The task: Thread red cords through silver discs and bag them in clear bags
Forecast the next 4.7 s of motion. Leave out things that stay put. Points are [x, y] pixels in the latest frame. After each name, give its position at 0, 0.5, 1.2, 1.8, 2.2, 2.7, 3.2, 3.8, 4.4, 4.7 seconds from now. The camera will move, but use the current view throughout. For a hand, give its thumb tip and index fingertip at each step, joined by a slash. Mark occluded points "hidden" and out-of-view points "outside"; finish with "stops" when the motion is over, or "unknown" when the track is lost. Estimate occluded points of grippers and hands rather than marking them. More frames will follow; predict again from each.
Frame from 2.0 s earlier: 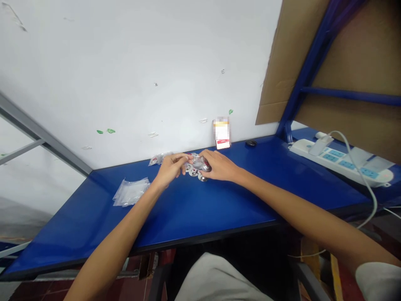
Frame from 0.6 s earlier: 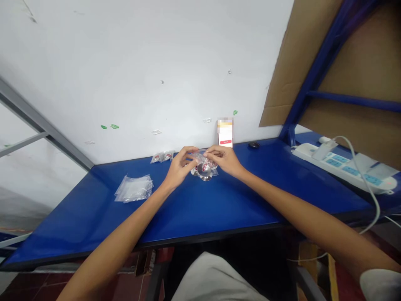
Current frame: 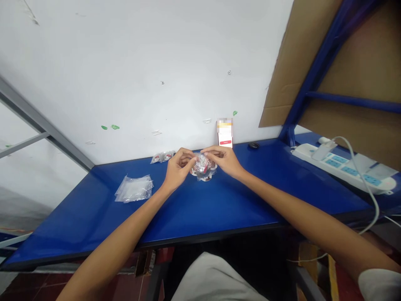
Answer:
clear zip bag with silver discs: [202, 164] [200, 163] [200, 162] [199, 165] [200, 164] [200, 164] [208, 157] [177, 155] stops
left hand: [199, 159]/[194, 157] [196, 158]/[194, 158] [198, 160]/[195, 154] [197, 160]/[198, 157] [197, 159]/[198, 159] [199, 163]/[200, 164] [195, 157]/[199, 157] [172, 153]/[172, 148] [159, 181]/[161, 177] [152, 193]/[154, 177]
right hand: [205, 155]/[201, 154] [205, 157]/[201, 152] [203, 159]/[203, 152] [203, 161]/[201, 158] [206, 158]/[202, 160] [202, 162]/[200, 158] [202, 160]/[198, 156] [204, 163]/[197, 161] [208, 163]/[203, 165] [207, 164]/[200, 166]

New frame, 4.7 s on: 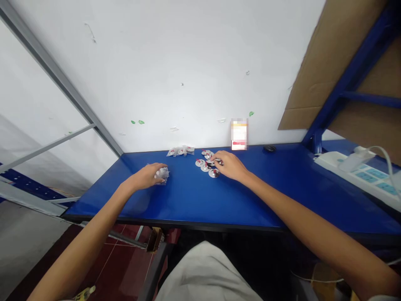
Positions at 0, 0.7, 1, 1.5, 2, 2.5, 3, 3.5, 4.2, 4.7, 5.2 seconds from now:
clear zip bag: [157, 174] [149, 165] [187, 156] [211, 160] [209, 159] [210, 163] [211, 165] [213, 162] [218, 154] [217, 153] [216, 157]
left hand: [165, 180]/[169, 167] [143, 164]/[147, 157] [178, 169]/[187, 162] [207, 156]/[208, 148] [207, 158]/[204, 157] [211, 163]/[211, 165] [211, 164]/[211, 168] [211, 161]/[209, 172] [203, 151]/[203, 151] [201, 150]/[196, 146] [205, 157]/[209, 158]
right hand: [216, 160]/[210, 161] [216, 159]/[210, 160] [208, 156]/[202, 166] [212, 160]/[210, 164] [214, 163]/[209, 146] [208, 170]/[203, 150] [211, 171]/[203, 152] [211, 167]/[210, 159] [222, 160]/[222, 152] [219, 162]/[220, 153] [216, 167]/[219, 156]

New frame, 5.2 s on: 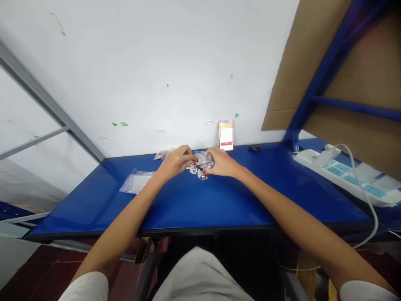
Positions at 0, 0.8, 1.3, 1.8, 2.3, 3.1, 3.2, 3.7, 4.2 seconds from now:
clear zip bag: [204, 160] [204, 161] [206, 159] [206, 160] [203, 162] [204, 163] [205, 163] [212, 156] [202, 161]
silver disc with red cord: [195, 159] [209, 160] [210, 159] [210, 160] hidden hidden hidden hidden hidden
silver disc with red cord: hidden hidden [188, 165] [187, 155] [199, 161] hidden hidden hidden hidden
left hand: [193, 160]/[197, 161] [190, 159]/[200, 160] [187, 164]/[188, 165] [186, 156]/[182, 156] [200, 161]/[196, 160] [205, 165]/[199, 162] [205, 166]/[202, 162] [209, 166]/[205, 157] [200, 156]/[202, 159]
right hand: [205, 170]/[207, 159] [204, 169]/[205, 159] [209, 167]/[209, 157] [206, 169]/[208, 159] [203, 172]/[205, 160] [203, 173]/[203, 163] [204, 173]/[203, 162] [208, 143]/[209, 152] [202, 157]/[206, 158]

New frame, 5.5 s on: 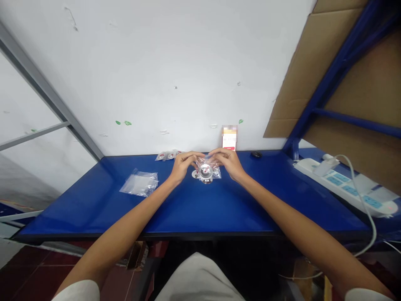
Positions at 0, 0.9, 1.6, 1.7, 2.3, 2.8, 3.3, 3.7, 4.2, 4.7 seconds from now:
clear zip bag: [206, 168] [205, 166] [206, 164] [205, 166] [206, 169] [205, 163] [196, 156] [188, 155] stops
left hand: [199, 155]/[205, 157] [203, 159]/[201, 158] [204, 161]/[203, 159] [205, 162]/[204, 159] [205, 162]/[204, 163] [199, 158]/[197, 156] [195, 151]/[194, 158] [184, 153]/[181, 153] [171, 146]/[169, 148] [146, 189]/[153, 183]
right hand: [213, 154]/[209, 155] [209, 160]/[206, 157] [209, 161]/[204, 156] [207, 162]/[204, 157] [207, 161]/[207, 163] [211, 158]/[207, 158] [196, 169]/[193, 160] [213, 158]/[207, 157] [210, 163]/[205, 164] [209, 168]/[203, 165]

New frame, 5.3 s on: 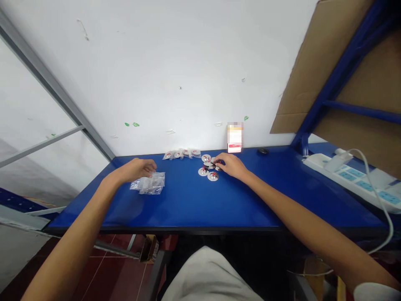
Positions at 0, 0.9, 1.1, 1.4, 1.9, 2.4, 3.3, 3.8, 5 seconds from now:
clear zip bag: [143, 181] [211, 157] [211, 155] [211, 158] [210, 153] [209, 146] [209, 159] [209, 160] [211, 164]
left hand: [154, 177]/[156, 171] [207, 154]/[204, 149] [207, 159]/[207, 157] [210, 158]/[209, 159] [203, 157]/[204, 153] [214, 159]/[203, 157] [209, 160]/[210, 159] [209, 160]/[209, 161] [215, 164]/[210, 168]
right hand: [217, 164]/[213, 163] [216, 155]/[215, 151] [215, 157]/[215, 151] [217, 159]/[215, 155] [213, 159]/[212, 153] [214, 152]/[218, 156] [214, 160]/[213, 164] [212, 165]/[207, 164] [213, 171]/[208, 158]

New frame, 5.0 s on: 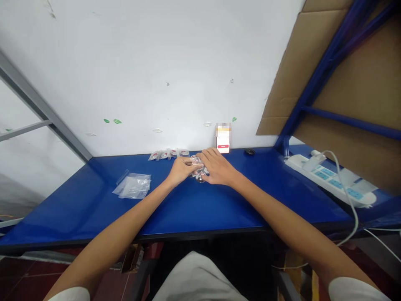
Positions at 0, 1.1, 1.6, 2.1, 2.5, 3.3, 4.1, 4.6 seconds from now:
clear zip bag: [199, 165] [206, 160] [205, 158] [204, 159] [203, 164] [204, 165] [205, 159] [203, 159]
silver disc with red cord: hidden [191, 171] [184, 155] [193, 159] [199, 164] [205, 165] [212, 160] [209, 160]
left hand: [203, 165]/[199, 169] [194, 173]/[193, 171] [189, 155]/[187, 154] [191, 160]/[193, 161] [194, 165]/[198, 166] [199, 165]/[204, 163] [189, 161]/[190, 166] [199, 173]/[198, 174]
right hand: [201, 172]/[196, 158] [208, 163]/[209, 159] [210, 162]/[210, 156] [207, 168]/[209, 159] [205, 172]/[205, 162] [203, 172]/[203, 162] [209, 168]/[207, 155] [204, 167]/[203, 156]

